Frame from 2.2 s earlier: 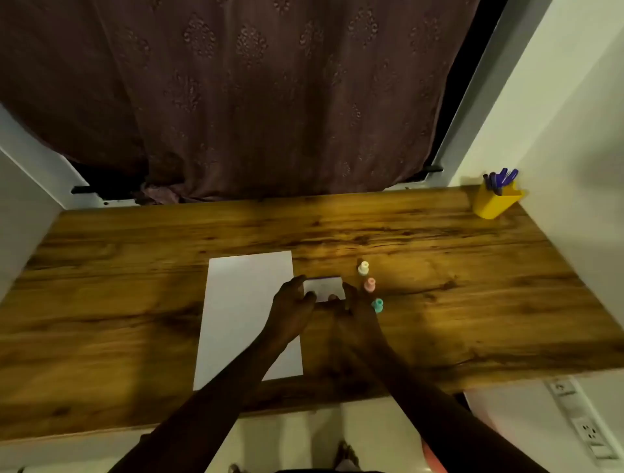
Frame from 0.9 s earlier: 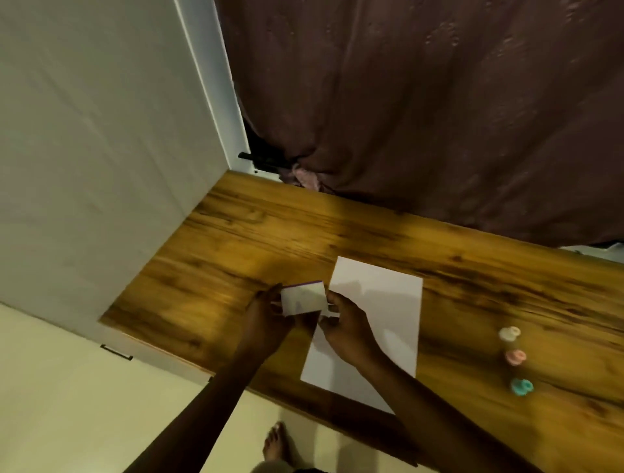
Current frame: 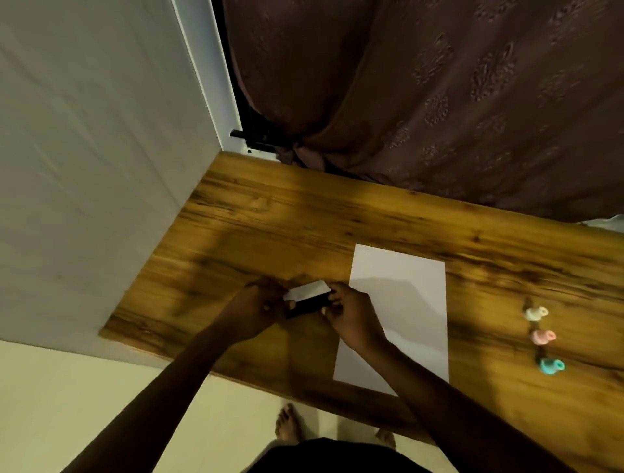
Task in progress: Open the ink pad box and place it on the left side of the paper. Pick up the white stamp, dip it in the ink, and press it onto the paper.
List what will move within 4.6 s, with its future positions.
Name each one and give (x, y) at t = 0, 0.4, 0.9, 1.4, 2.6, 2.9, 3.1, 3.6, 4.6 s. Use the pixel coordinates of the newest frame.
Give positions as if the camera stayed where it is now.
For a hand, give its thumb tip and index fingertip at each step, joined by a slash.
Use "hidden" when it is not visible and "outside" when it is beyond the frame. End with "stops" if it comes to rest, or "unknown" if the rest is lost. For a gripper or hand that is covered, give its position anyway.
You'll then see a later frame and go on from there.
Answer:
ink pad box with white lid: (308, 298) (302, 288) (303, 288) (311, 285) (300, 287) stops
small white stamp: (535, 313) (535, 313) (535, 313) (535, 313) (437, 295) (382, 288) (333, 295) (314, 296) (368, 252)
left hand: (291, 304)/(287, 307) (281, 271)/(291, 270) (282, 267)/(284, 265) (337, 277)/(340, 267) (440, 305)/(448, 287) (352, 301)/(350, 290) (283, 299)/(284, 290) (267, 299)/(264, 289) (292, 294)/(291, 282)
right hand: (322, 307)/(326, 282) (324, 306)/(326, 282) (324, 306)/(327, 284) (429, 304)/(432, 290) (456, 289)/(448, 299) (386, 293)/(382, 279) (331, 298)/(334, 291) (316, 300)/(315, 289) (365, 251)/(370, 247)

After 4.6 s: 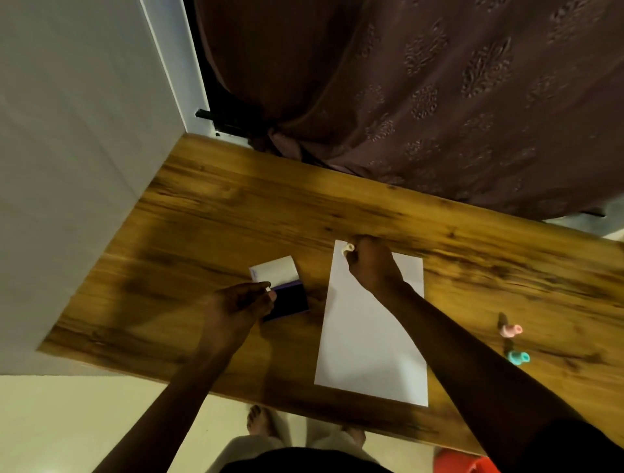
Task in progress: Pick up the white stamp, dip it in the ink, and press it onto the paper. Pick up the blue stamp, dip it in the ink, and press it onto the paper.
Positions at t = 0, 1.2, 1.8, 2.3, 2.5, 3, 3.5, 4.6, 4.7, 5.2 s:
small white stamp: (349, 250) (384, 264) (426, 322) (469, 354) (481, 362) stops
small blue stamp: (518, 358) (518, 358) (518, 358) (518, 358) (518, 358) (515, 358) (483, 331) (297, 298) (295, 300) (298, 295)
left hand: (271, 298)/(269, 284) (344, 297)/(339, 278) (414, 327)/(421, 309) (459, 363)/(467, 345) (453, 358)/(450, 344) (459, 356)/(458, 343) (465, 345)/(461, 325) (247, 312)/(251, 308) (248, 310)/(251, 305) (264, 302)/(266, 295)
right hand: (346, 249)/(351, 244) (386, 266)/(382, 265) (430, 327)/(420, 319) (474, 356)/(477, 361) (486, 363)/(485, 363) (525, 366)/(523, 338) (500, 332)/(497, 334) (295, 306)/(297, 287) (296, 309)/(296, 290) (296, 301)/(300, 290)

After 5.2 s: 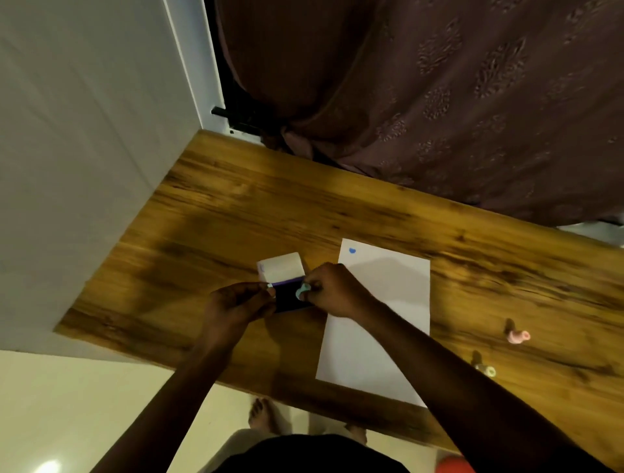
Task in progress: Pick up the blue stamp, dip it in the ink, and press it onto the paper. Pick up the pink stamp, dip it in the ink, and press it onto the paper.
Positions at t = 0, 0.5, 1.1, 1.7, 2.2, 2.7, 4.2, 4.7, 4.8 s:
small blue stamp: (303, 291) (369, 251) (367, 251) (409, 280) (444, 342) (489, 380) hidden (513, 380) (513, 380)
small pink stamp: (518, 336) (518, 336) (518, 336) (518, 336) (518, 336) (518, 336) (466, 316) (352, 295) (315, 294)
left hand: (269, 294)/(271, 288) (285, 294)/(287, 287) (294, 290)/(296, 283) (360, 304)/(360, 292) (435, 343)/(443, 331) (481, 392)/(483, 363) (457, 327)/(457, 306) (311, 303)/(309, 291) (268, 294)/(269, 288)
right hand: (301, 295)/(305, 286) (366, 250)/(372, 248) (363, 252)/(373, 245) (415, 284)/(410, 279) (450, 347)/(445, 334) (513, 386)/(504, 384) (482, 308)/(474, 322) (349, 297)/(351, 288) (313, 294)/(319, 291)

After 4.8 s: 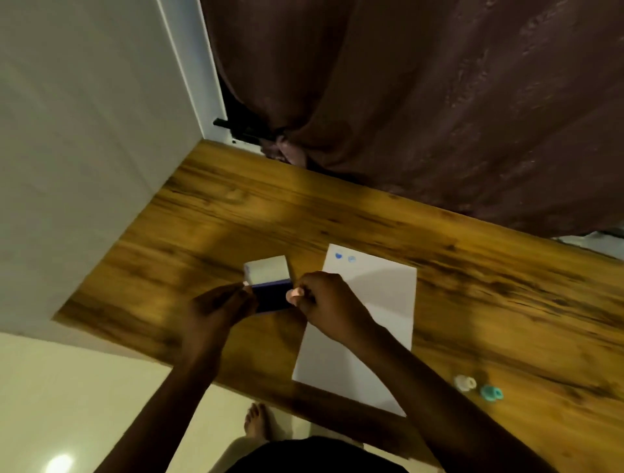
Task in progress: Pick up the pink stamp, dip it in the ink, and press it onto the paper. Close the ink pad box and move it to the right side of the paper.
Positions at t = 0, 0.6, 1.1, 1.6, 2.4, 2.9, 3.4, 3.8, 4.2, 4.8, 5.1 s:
small pink stamp: (294, 295) (260, 300) (348, 253) (364, 258) (383, 239) (410, 338) (444, 368) (502, 396) (529, 410) (524, 404) (521, 404)
left hand: (245, 292)/(249, 286) (207, 282)/(212, 279) (251, 295)/(256, 284) (274, 303)/(276, 284) (297, 306)/(300, 291) (385, 337)/(395, 327) (423, 367)/(438, 355) (466, 398)/(475, 376) (458, 381)/(467, 369) (439, 373)/(445, 363) (400, 345)/(405, 335)
right hand: (290, 294)/(298, 292) (267, 309)/(266, 297) (340, 253)/(346, 259) (366, 253)/(371, 257) (380, 237)/(386, 245) (409, 338)/(405, 328) (443, 372)/(437, 358) (513, 395)/(495, 394) (524, 403)/(530, 412) (513, 395)/(525, 403) (514, 352)/(522, 358)

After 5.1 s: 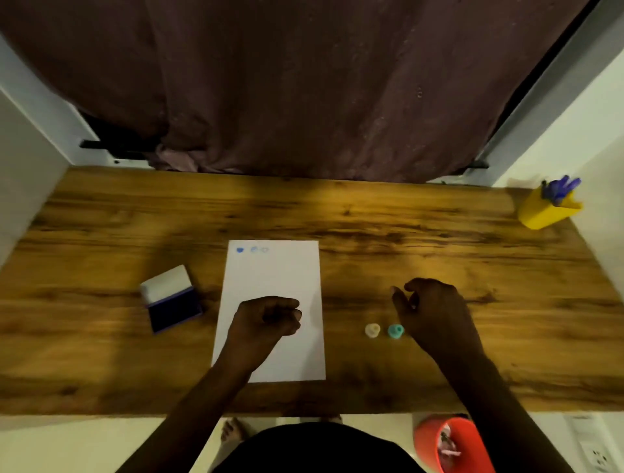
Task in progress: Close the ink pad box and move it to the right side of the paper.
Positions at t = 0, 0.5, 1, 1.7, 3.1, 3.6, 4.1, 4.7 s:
ink pad box with white lid: (172, 298) (172, 298) (174, 298) (174, 308) (180, 335) (200, 315) (334, 289) (386, 299)
left hand: (297, 316)/(299, 305) (143, 313)/(144, 310) (141, 300)/(141, 308) (136, 318)/(143, 302) (152, 346)/(153, 324) (178, 326)/(173, 307) (313, 294)/(311, 275) (371, 302)/(365, 285)
right hand: (393, 290)/(404, 292) (225, 285)/(232, 285) (186, 275)/(189, 270) (192, 282)/(195, 278) (191, 328)/(200, 318) (217, 307)/(224, 291) (357, 289)/(358, 275) (411, 298)/(410, 289)

